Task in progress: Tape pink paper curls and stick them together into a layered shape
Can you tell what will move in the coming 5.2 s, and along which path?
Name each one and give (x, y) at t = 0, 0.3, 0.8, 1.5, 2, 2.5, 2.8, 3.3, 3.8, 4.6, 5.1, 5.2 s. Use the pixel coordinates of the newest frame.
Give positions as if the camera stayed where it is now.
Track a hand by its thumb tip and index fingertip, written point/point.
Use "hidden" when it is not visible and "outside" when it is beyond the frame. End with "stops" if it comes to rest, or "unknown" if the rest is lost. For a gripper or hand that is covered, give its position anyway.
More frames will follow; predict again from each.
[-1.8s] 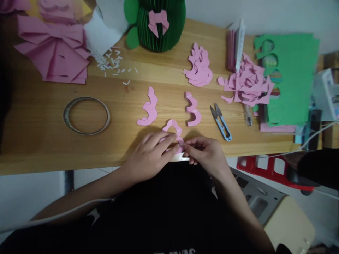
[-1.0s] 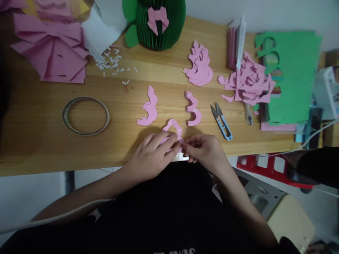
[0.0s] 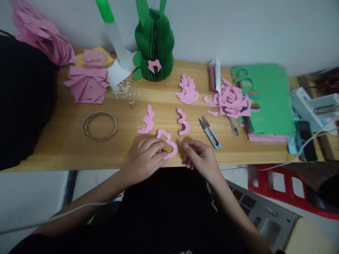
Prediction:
pink paper curl: (168, 143) (174, 155) (207, 145) hidden hidden hidden hidden hidden hidden hidden hidden hidden
left hand: (166, 155)/(169, 153) (167, 167)/(177, 167) (204, 133)/(201, 136) unknown
right hand: (184, 142)/(184, 149) (178, 151)/(180, 156) (216, 139)/(211, 141) unknown

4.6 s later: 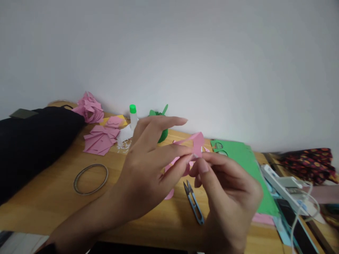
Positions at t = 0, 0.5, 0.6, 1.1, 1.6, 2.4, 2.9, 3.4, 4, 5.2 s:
pink paper curl: (194, 146) (197, 146) (197, 146) (200, 147) (208, 147) (210, 147) (209, 148) (205, 150) (204, 144) (203, 143)
left hand: (184, 150)/(189, 159) (180, 150)/(186, 165) (181, 150)/(186, 165) (184, 151)/(190, 161) (189, 155)/(198, 155) (189, 156)/(201, 154) (187, 154)/(198, 155) (184, 156)/(196, 157) (183, 153)/(192, 154) (187, 154)/(196, 152)
right hand: (195, 165)/(195, 158) (199, 161)/(195, 159) (199, 162)/(195, 159) (200, 162)/(197, 159) (200, 166)/(204, 154) (200, 167)/(204, 155) (201, 163)/(201, 160) (201, 161)/(201, 158) (201, 162)/(198, 154) (200, 166)/(197, 153)

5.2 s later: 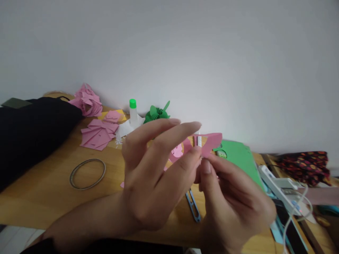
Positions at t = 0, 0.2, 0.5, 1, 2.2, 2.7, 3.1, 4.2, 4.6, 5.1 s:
pink paper curl: (207, 144) (206, 145) (197, 146) (205, 147) (188, 147) (189, 140) (202, 135) (209, 129) (213, 130) (214, 131)
left hand: (189, 154)/(198, 153) (193, 156)/(201, 158) (140, 119)/(141, 125) (130, 132)/(128, 135) (184, 148)/(190, 135) (177, 135)/(175, 108) (187, 150)/(182, 115) unknown
right hand: (202, 167)/(201, 154) (201, 165)/(198, 156) (209, 151)/(205, 150) (214, 150)/(210, 147) (201, 152)/(195, 151) (189, 158)/(186, 160) (198, 154)/(198, 155) (202, 153)/(203, 153) (200, 163)/(203, 155) (200, 166)/(201, 155)

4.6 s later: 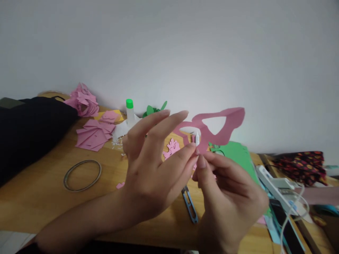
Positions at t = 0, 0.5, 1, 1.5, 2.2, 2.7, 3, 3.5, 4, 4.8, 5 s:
pink paper curl: (208, 129) (209, 130) (210, 130) (212, 131) (211, 131) (200, 135) (193, 134) (180, 161) (166, 226) outside outside
left hand: (188, 151)/(195, 150) (188, 149)/(194, 154) (187, 150)/(193, 153) (188, 150)/(196, 153) (188, 150)/(196, 155) (112, 124)/(116, 123) (117, 137)/(114, 142) (119, 135)/(114, 137) unknown
right hand: (195, 163)/(198, 155) (195, 166)/(196, 155) (197, 165)/(195, 155) (197, 166)/(196, 155) (197, 167)/(196, 157) (198, 159)/(198, 156) (197, 155)/(197, 155) (186, 183)/(186, 182) (180, 253)/(181, 246) outside outside

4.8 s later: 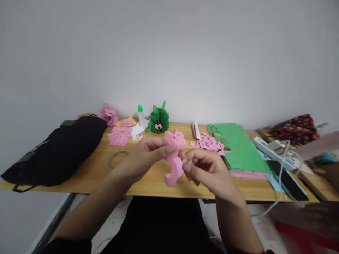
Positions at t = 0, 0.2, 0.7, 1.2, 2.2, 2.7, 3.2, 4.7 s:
pink paper curl: (174, 159) (174, 157) (173, 155) (174, 153) (186, 166) (184, 156) (180, 144) (180, 144)
pink paper curl: hidden hidden hidden hidden (176, 159) (179, 154) (175, 158) (179, 151)
left hand: (179, 147)/(176, 159) (181, 145)/(175, 160) (183, 144)/(175, 156) (182, 139)/(178, 150) (174, 168)/(175, 166) (176, 160)/(176, 159) (174, 146)/(174, 149) (177, 146)/(182, 144)
right hand: (182, 167)/(183, 169) (182, 165)/(183, 168) (190, 159)/(183, 170) (172, 158)/(171, 167) (189, 168)/(188, 174) (177, 148)/(176, 153) (176, 152)/(173, 153) (181, 154)/(177, 149)

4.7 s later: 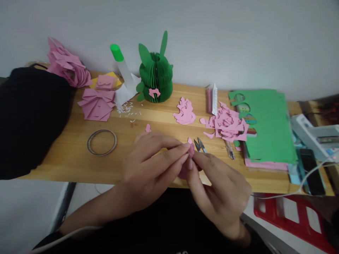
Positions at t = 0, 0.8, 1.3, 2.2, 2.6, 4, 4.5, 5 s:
left hand: (183, 153)/(195, 153) (191, 157)/(198, 153) (191, 159)/(197, 155) (187, 160)/(193, 151) (188, 157)/(196, 153) (190, 160)/(199, 158) (190, 159)/(201, 158) (190, 158)/(197, 153)

